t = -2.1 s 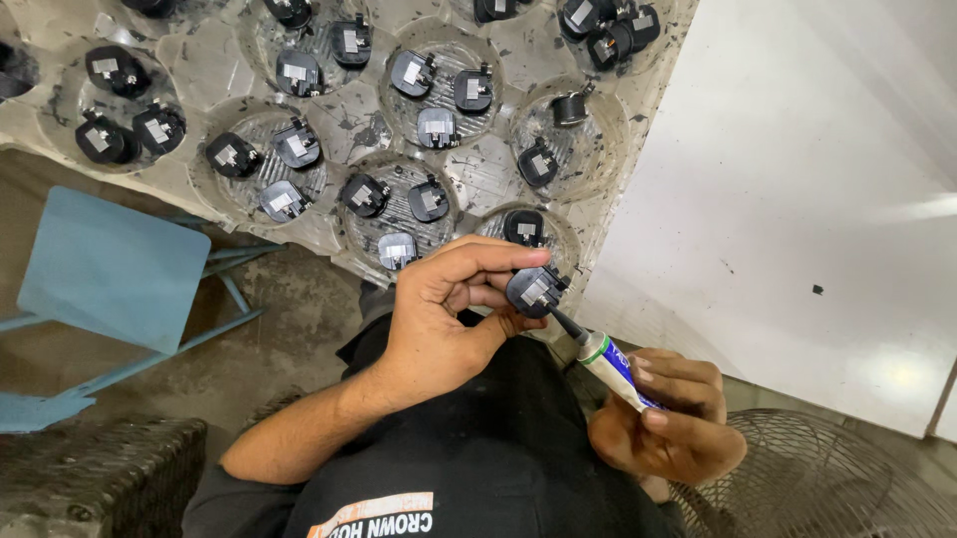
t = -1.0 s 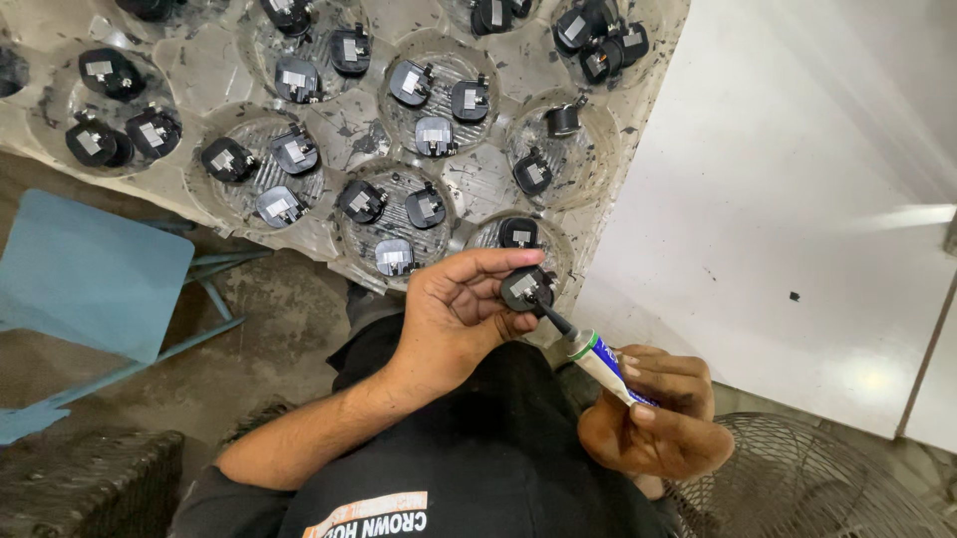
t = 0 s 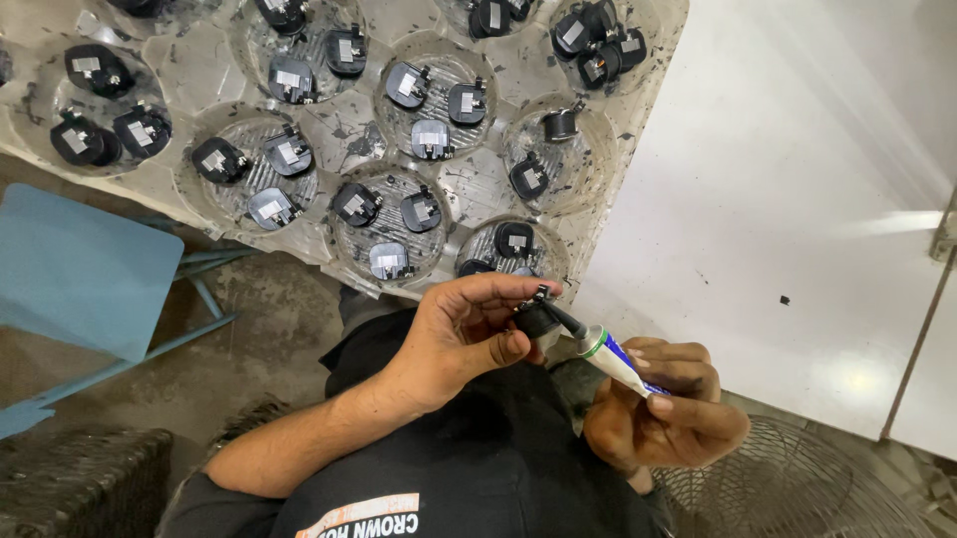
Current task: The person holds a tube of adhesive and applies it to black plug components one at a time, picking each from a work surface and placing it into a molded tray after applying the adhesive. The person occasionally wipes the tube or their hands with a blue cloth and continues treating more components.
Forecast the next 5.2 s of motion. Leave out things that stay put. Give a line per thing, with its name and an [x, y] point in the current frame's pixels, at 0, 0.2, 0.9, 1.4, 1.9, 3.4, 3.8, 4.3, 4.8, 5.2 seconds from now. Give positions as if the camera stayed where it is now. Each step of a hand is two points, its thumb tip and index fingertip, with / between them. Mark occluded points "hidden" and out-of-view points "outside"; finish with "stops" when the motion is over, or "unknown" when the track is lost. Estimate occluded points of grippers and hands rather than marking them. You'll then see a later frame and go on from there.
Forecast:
white and blue adhesive tube: [610, 359] [608, 360] [679, 354] [671, 348] [691, 327] [609, 343] [610, 343] [614, 335] [628, 332] [626, 325]
black plug component: [535, 315] [528, 319] [572, 174] stops
black plug component: [559, 126] [559, 126] hidden hidden [578, 109] [534, 275] [533, 272] [539, 278] [557, 291] [553, 284]
left hand: [525, 343]/[546, 289] [516, 338]/[542, 292] [561, 202]/[572, 152] [553, 174]/[561, 134] [560, 130]/[561, 95] [530, 296]/[547, 241] [534, 298]/[546, 238] [545, 305]/[553, 241] [550, 317]/[568, 262] [537, 301]/[559, 259]
right hand: [623, 376]/[669, 393] [620, 380]/[667, 394] [706, 372]/[740, 393] [687, 365]/[731, 386] [704, 346]/[736, 355] [610, 375]/[665, 375] [595, 409]/[662, 377] [624, 361]/[677, 373] [635, 365]/[685, 366] [626, 408]/[685, 358]

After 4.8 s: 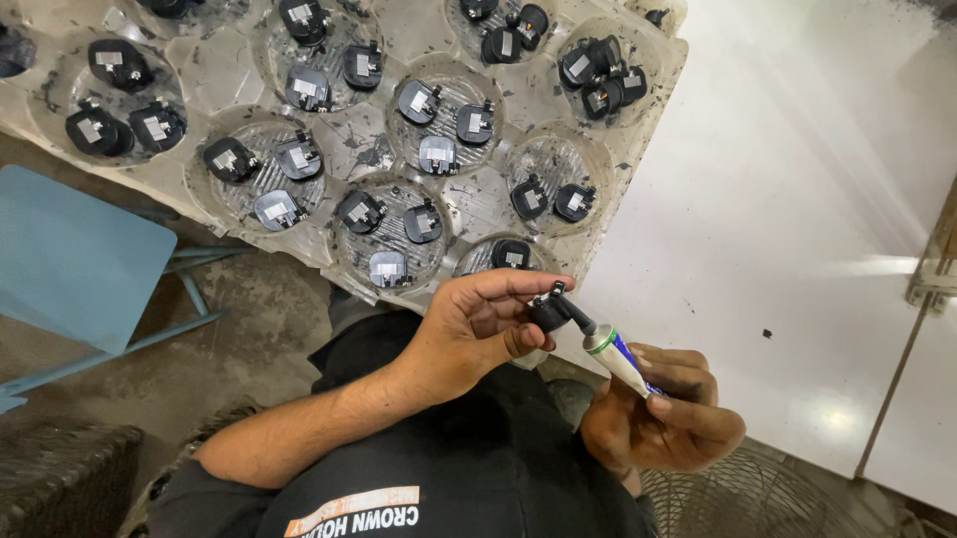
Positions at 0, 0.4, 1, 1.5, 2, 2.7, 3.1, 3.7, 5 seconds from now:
white and blue adhesive tube: [615, 356] [613, 349] [667, 352] [655, 349] [645, 323] [640, 312] [645, 308] [608, 295] [237, 242]
black plug component: [549, 311] [545, 304] [543, 167] [550, 150] stops
black plug component: [577, 66] [577, 66] [577, 66] [577, 66] [577, 66] hidden hidden [323, 220] [51, 117]
left hand: [540, 336]/[561, 283] [528, 320]/[552, 280] [531, 197]/[550, 147] [521, 149]/[562, 133] [554, 52]/[567, 35] [582, 29]/[596, 16] [585, 88]/[592, 35] [376, 260]/[354, 180] [123, 170]/[102, 89]
right hand: [620, 389]/[668, 392] [609, 430]/[668, 385] [683, 362]/[716, 387] [665, 360]/[705, 387] [657, 338]/[696, 360] [651, 325]/[685, 345] [655, 326]/[691, 344] [612, 319]/[644, 328] [236, 245]/[274, 275]

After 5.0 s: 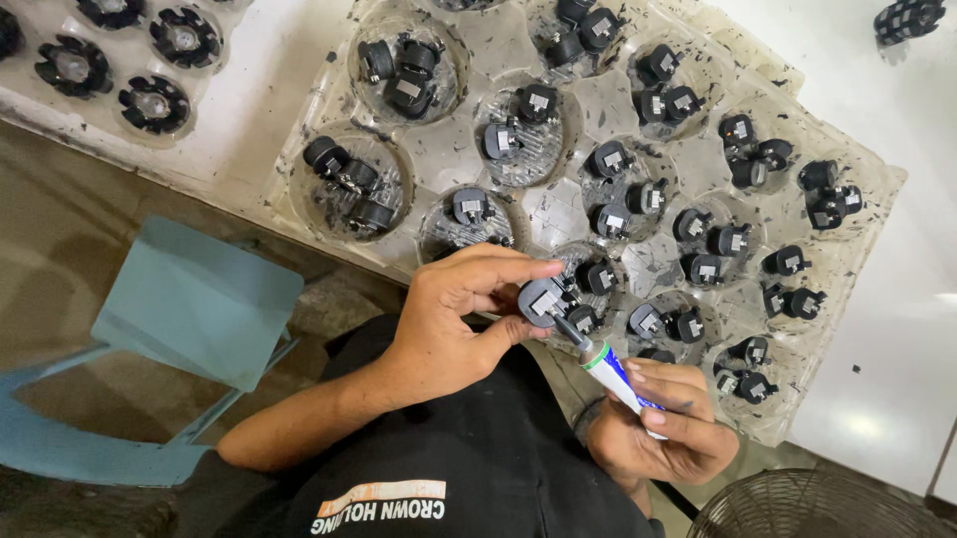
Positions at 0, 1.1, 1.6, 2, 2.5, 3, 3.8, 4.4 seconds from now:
white and blue adhesive tube: [610, 372] [605, 369] [616, 364] [616, 364] [650, 359] [679, 386] [734, 439] outside
black plug component: [541, 302] [528, 291] [541, 313] [538, 309] [518, 276] [541, 156] [553, 162] hidden
left hand: [532, 319]/[558, 269] [537, 325]/[551, 263] [537, 337]/[557, 283] [528, 329]/[556, 287] [518, 301]/[534, 244] [527, 176]/[540, 138] [534, 179]/[555, 137] outside
right hand: [612, 376]/[665, 407] [601, 384]/[660, 403] [615, 366]/[673, 398] [619, 359]/[672, 396] [649, 362]/[704, 392] [681, 395]/[728, 429] [744, 455]/[771, 490] outside

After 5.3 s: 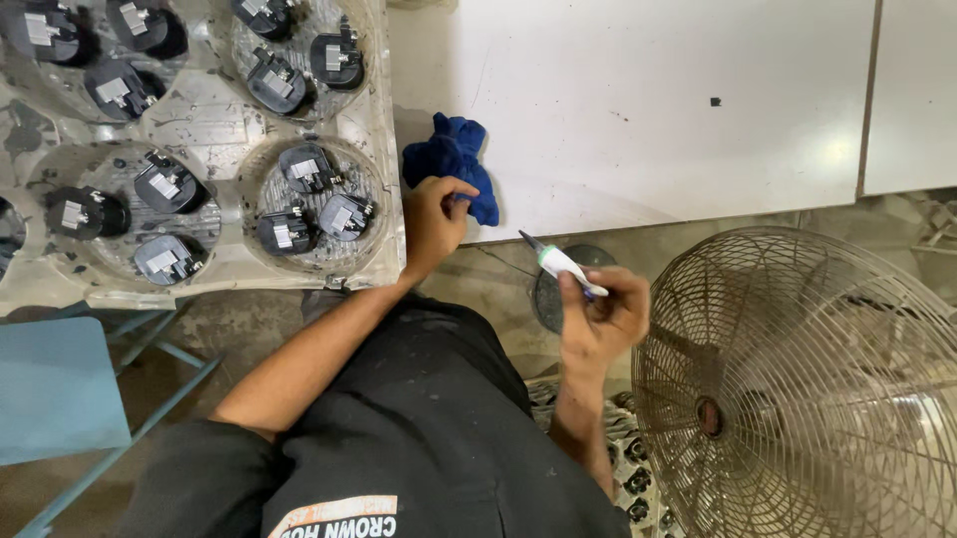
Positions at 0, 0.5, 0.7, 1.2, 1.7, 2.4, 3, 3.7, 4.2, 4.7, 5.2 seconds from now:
white and blue adhesive tube: [562, 266] [511, 232] [525, 229] [496, 231] [505, 242] [491, 241] [484, 253] [483, 262] [483, 268] stops
blue cloth: [453, 161] [457, 188] [453, 178] [452, 181] [447, 180] [449, 181] [461, 179] [465, 191] [463, 194] stops
left hand: [465, 207]/[470, 199] [461, 204]/[457, 197] [461, 208]/[461, 195] [456, 216]/[459, 212] [460, 212]/[461, 207] [463, 215]/[461, 214] [466, 217]/[464, 227] [474, 220]/[477, 227] [473, 222]/[478, 227] [474, 226]/[477, 235] [473, 228]/[475, 240]
right hand: [566, 277]/[594, 278] [523, 234]/[538, 230] [531, 233]/[546, 229] [500, 232]/[516, 233] [511, 244]/[526, 242] [496, 239]/[506, 236] [490, 269]/[490, 268] [469, 280]/[469, 282] [486, 275]/[470, 281] [484, 275]/[469, 278] [472, 283]/[465, 278]

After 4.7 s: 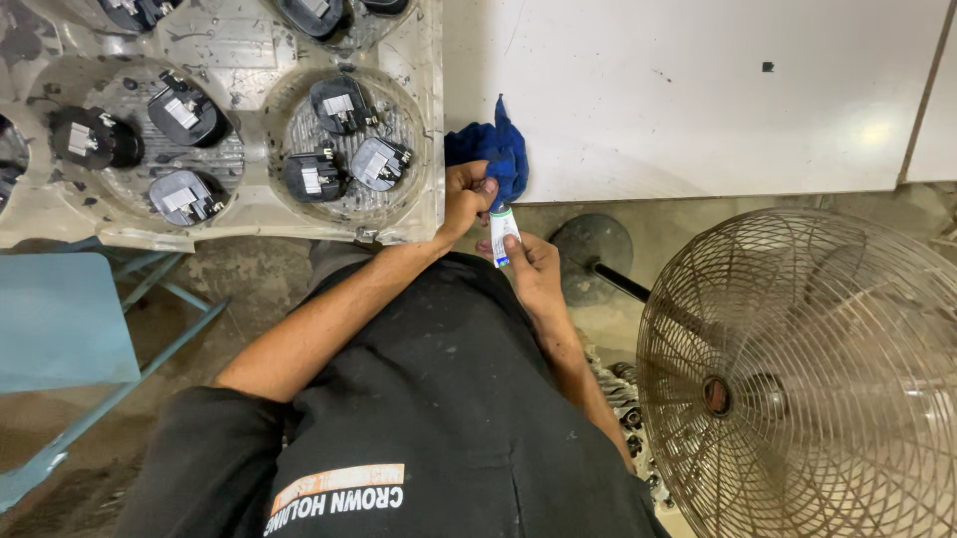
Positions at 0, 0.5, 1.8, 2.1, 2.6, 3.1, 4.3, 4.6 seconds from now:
white and blue adhesive tube: [502, 233] [501, 235] [506, 241] [502, 238] [516, 256] [521, 256] [529, 296] [533, 291]
blue cloth: [492, 152] [491, 154] [494, 152] [487, 153] [498, 158] [512, 149] [519, 182] [511, 175]
left hand: [500, 183]/[502, 193] [498, 186]/[499, 198] [504, 190]/[498, 202] [487, 180]/[485, 194] [497, 186]/[488, 197] [509, 189]/[524, 197] [515, 214]/[538, 219] [510, 213]/[534, 218]
right hand: [507, 236]/[490, 238] [492, 244]/[485, 238] [511, 263]/[492, 260] [512, 266]/[512, 241] [522, 295]/[528, 287] [519, 285]/[530, 285] [510, 364]/[519, 324] [509, 341]/[524, 309]

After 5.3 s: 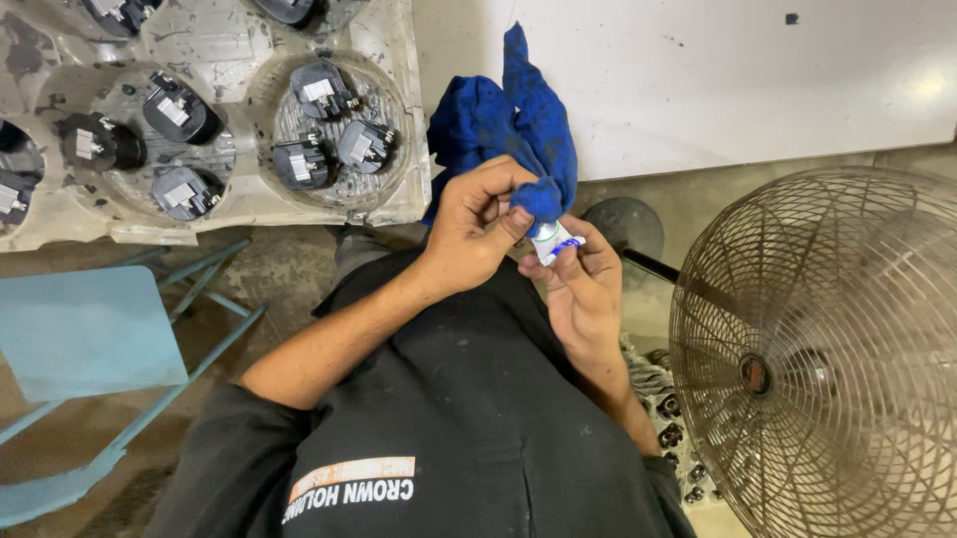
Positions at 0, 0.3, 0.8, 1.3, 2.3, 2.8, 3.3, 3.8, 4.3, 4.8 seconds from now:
white and blue adhesive tube: [552, 241] [566, 230] [566, 223] [580, 197] [637, 108] [589, 114] [407, 181] [173, 148] outside outside
blue cloth: [505, 131] [505, 136] [502, 125] [495, 86] hidden hidden hidden hidden hidden hidden
left hand: [536, 209]/[541, 201] [534, 201]/[536, 189] [524, 179]/[527, 187] [521, 131]/[513, 94] [436, 332]/[470, 310] outside outside outside outside outside
right hand: [564, 250]/[556, 221] [559, 240]/[578, 215] [557, 232]/[580, 211] [596, 209]/[593, 180] [655, 129]/[647, 102] [605, 143]/[604, 115] [420, 213]/[422, 181] [188, 188]/[182, 133] outside outside

